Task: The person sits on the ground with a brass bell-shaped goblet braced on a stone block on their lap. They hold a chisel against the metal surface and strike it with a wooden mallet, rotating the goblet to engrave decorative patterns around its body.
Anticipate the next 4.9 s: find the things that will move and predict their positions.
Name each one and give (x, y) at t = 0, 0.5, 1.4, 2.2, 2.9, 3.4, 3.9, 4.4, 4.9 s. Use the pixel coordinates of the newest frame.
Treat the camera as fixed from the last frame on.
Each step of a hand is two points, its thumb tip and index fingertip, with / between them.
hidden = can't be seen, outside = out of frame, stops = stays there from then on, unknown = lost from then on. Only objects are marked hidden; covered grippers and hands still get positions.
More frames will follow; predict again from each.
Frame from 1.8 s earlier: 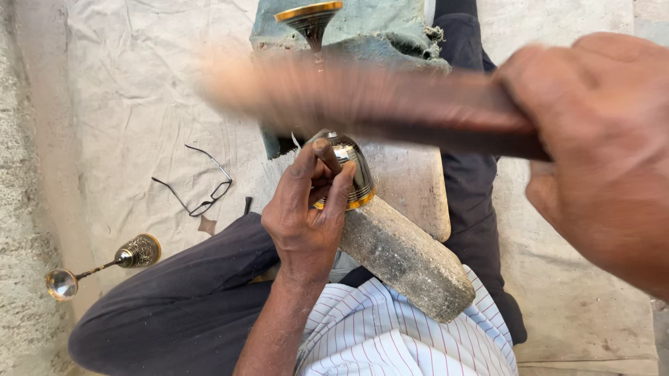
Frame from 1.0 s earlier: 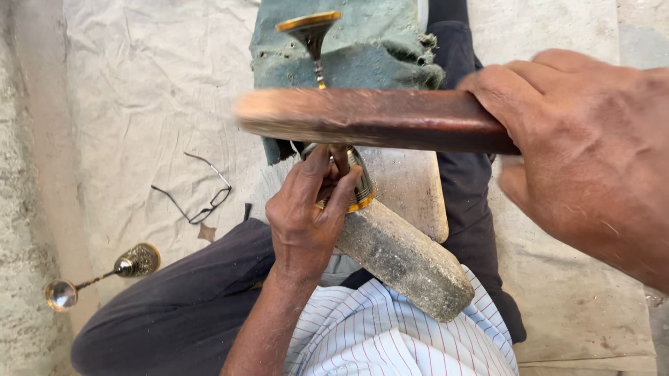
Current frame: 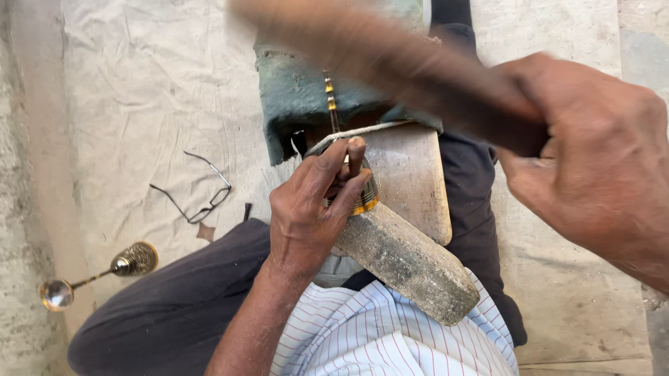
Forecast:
wooden mallet stick: (397, 68) (389, 82) (451, 116) (468, 152) (474, 153) (480, 154) (600, 76) outside (517, 52)
rust-brown metal chisel: (354, 157) (332, 164) (326, 169) (308, 166) (296, 164) (308, 141) (337, 140) (345, 137) (346, 138)
left hand: (367, 179)/(350, 137) (349, 175)/(330, 144) (353, 170)/(338, 154) (379, 189)/(340, 132) (296, 178)/(297, 157) (327, 155)/(322, 133) (351, 165)/(338, 123) (361, 168)/(337, 119) (359, 164)/(336, 120)
right hand: (500, 135)/(497, 84) (510, 160)/(507, 104) (602, 139)/(585, 97) (452, 202)/(455, 176) (451, 193)/(467, 155) (453, 191)/(468, 162) (530, 178)/(578, 118) (609, 88)/(614, 46) (621, 25)/outside

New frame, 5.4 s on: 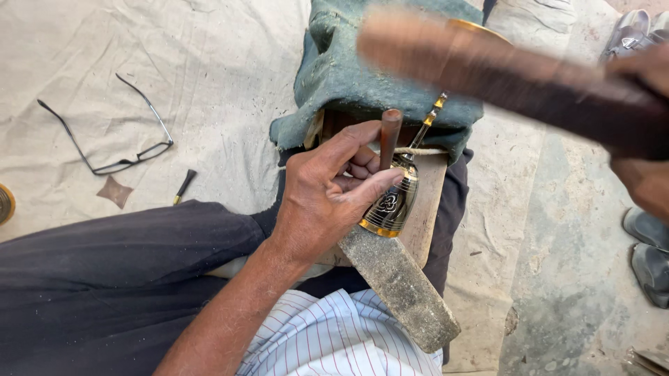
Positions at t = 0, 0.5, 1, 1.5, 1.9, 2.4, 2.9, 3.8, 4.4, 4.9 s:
wooden mallet stick: (517, 84) (509, 90) (500, 96) (639, 33) (653, 36) (524, 65) (576, 42) (567, 54) (552, 103) (542, 133)
rust-brown metal chisel: (388, 140) (387, 137) (384, 138) (385, 133) (384, 135) (379, 137) (377, 134) (364, 143) (379, 147) (278, 154)
left hand: (401, 180)/(392, 125) (397, 175)/(386, 119) (396, 174)/(386, 122) (393, 173)/(382, 116) (392, 174)/(381, 119) (390, 173)/(378, 122) (389, 171)/(378, 121) (389, 173)/(369, 130) (395, 175)/(380, 135) (298, 169)/(282, 149)
right hand: (605, 122)/(610, 111) (599, 100)/(602, 79) (586, 103)/(585, 86) (582, 95)/(586, 76) (580, 94)/(587, 76) (593, 112)/(594, 77) (587, 115)/(585, 81) (584, 123)/(591, 90) (585, 117)/(600, 85) (494, 199)/(509, 188)

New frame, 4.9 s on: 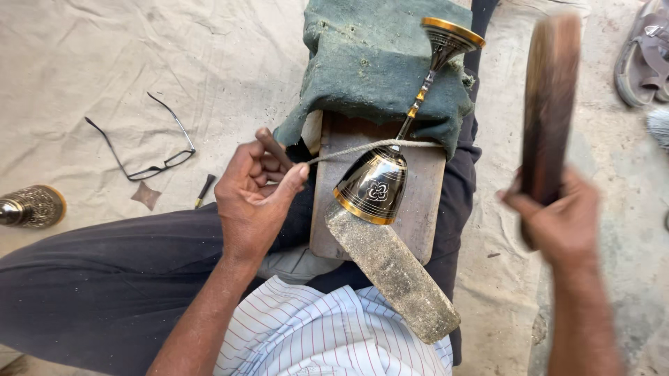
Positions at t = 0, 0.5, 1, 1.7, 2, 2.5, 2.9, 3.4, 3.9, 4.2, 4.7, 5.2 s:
wooden mallet stick: (548, 125) (473, 198) (473, 195) (464, 196) (463, 198) (463, 197) (465, 199) (465, 199) (468, 200) (469, 202) (494, 207) (504, 212)
rust-brown metal chisel: (279, 153) (238, 180) (258, 193) (259, 193) (259, 192) (258, 202) (258, 202) (260, 194) (262, 146) (373, 173) (387, 187) (414, 190)
left hand: (299, 166)/(283, 148) (245, 194)/(242, 174) (250, 195)/(258, 190) (250, 198)/(259, 187) (251, 203)/(257, 187) (219, 180)/(214, 168) (229, 171)/(218, 161) (263, 203)/(255, 196) (279, 172)/(272, 147) (382, 218)/(381, 174) (390, 217)/(394, 175) (403, 221)/(420, 176)
right hand: (502, 194)/(518, 183) (438, 230)/(453, 210) (442, 216)/(450, 208) (435, 217)/(444, 206) (435, 217)/(444, 207) (436, 218)/(444, 207) (435, 218)/(444, 209) (435, 219)/(444, 209) (439, 219)/(448, 209) (436, 222)/(446, 212) (464, 249)/(480, 218) (466, 262)/(502, 228)

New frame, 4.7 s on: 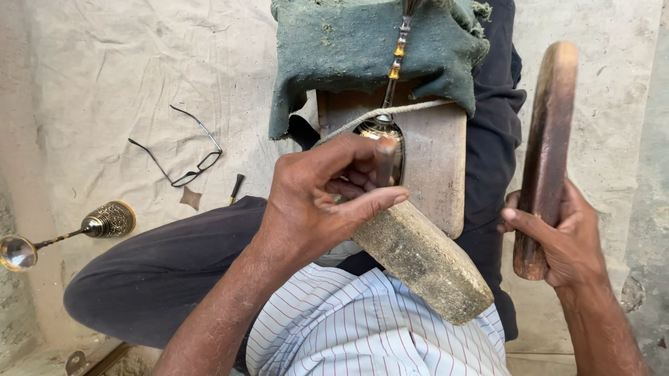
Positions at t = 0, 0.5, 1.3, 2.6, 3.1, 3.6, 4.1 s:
wooden mallet stick: (546, 159) (556, 165) (652, 127) (516, 118) (629, 45) (507, 100) (577, 41)
rust-brown metal chisel: (385, 163) (411, 162) (425, 160) (411, 158) (403, 152) (397, 149) (392, 142)
left hand: (393, 195)/(391, 148) (405, 197)/(414, 146) (411, 186)/(419, 142) (402, 186)/(405, 139) (398, 182)/(400, 133) (394, 178)/(392, 131) (388, 176)/(388, 123)
right hand: (509, 213)/(530, 173) (509, 228)/(557, 183) (591, 205)/(593, 176) (588, 156)/(575, 131) (567, 139)/(569, 107) (588, 146)/(571, 115) (579, 121)/(573, 96)

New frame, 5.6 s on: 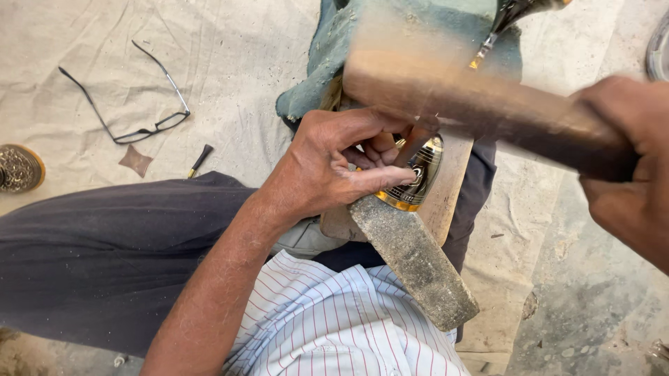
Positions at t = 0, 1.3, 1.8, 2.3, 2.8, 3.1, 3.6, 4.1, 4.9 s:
wooden mallet stick: (491, 110) (517, 77) (532, 104) (459, 142) (510, 161) (566, 190) (534, 166) (512, 170) (545, 158)
rust-brown metal chisel: (414, 144) (398, 126) (386, 129) (357, 165) (433, 200) (447, 172) stops
black and brass goblet with flower motif: (420, 167) (420, 167) (420, 167) (412, 162) (417, 141) stops
left hand: (410, 183)/(419, 121) (394, 173)/(404, 115) (390, 163)/(393, 108) (362, 187)/(369, 153) (436, 212)/(443, 191) (436, 194)/(455, 158) (426, 190)/(445, 156) stops
right hand: (566, 149)/(554, 119) (580, 142)/(590, 90) (584, 136)/(589, 99) (446, 232)/(439, 163) (463, 218)/(477, 189) (503, 252)/(526, 221) (531, 231)/(540, 201) stops

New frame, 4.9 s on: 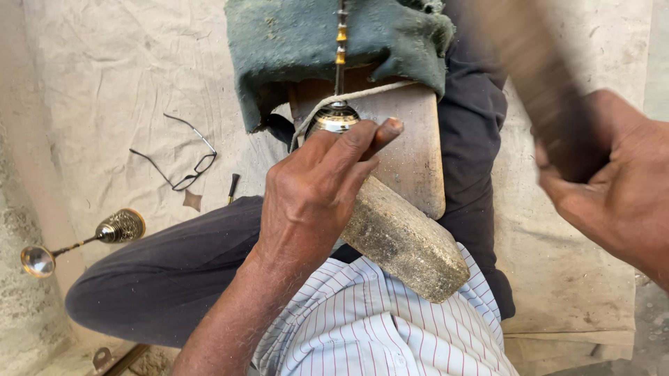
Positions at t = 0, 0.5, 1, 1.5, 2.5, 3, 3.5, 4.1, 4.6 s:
wooden mallet stick: (538, 84) (482, 97) (559, 70) (476, 98) (477, 98) (645, 5) (575, 85) (483, 135) (475, 130)
rust-brown metal chisel: (380, 139) (379, 139) (373, 139) (372, 136) (369, 141) (361, 141) (275, 186) (359, 193) (362, 200)
black and brass goblet with flower motif: (336, 119) (336, 119) (336, 119) (336, 119) (336, 119) (336, 119) (336, 119) (342, 131) (343, 131)
left hand: (371, 166)/(371, 122) (372, 165)/(370, 123) (371, 164)/(367, 124) (369, 163)/(362, 123) (365, 167)/(357, 128) (364, 169)/(361, 127) (301, 199)/(274, 169) (321, 223)/(340, 179) (364, 196)/(338, 205)
right hand: (555, 172)/(551, 138) (534, 155)/(535, 126) (548, 160)/(542, 133) (540, 152)/(536, 124) (540, 135)/(540, 118) (538, 120)/(558, 82) (522, 164)/(537, 138) (459, 171)/(488, 142) (453, 181)/(479, 153)

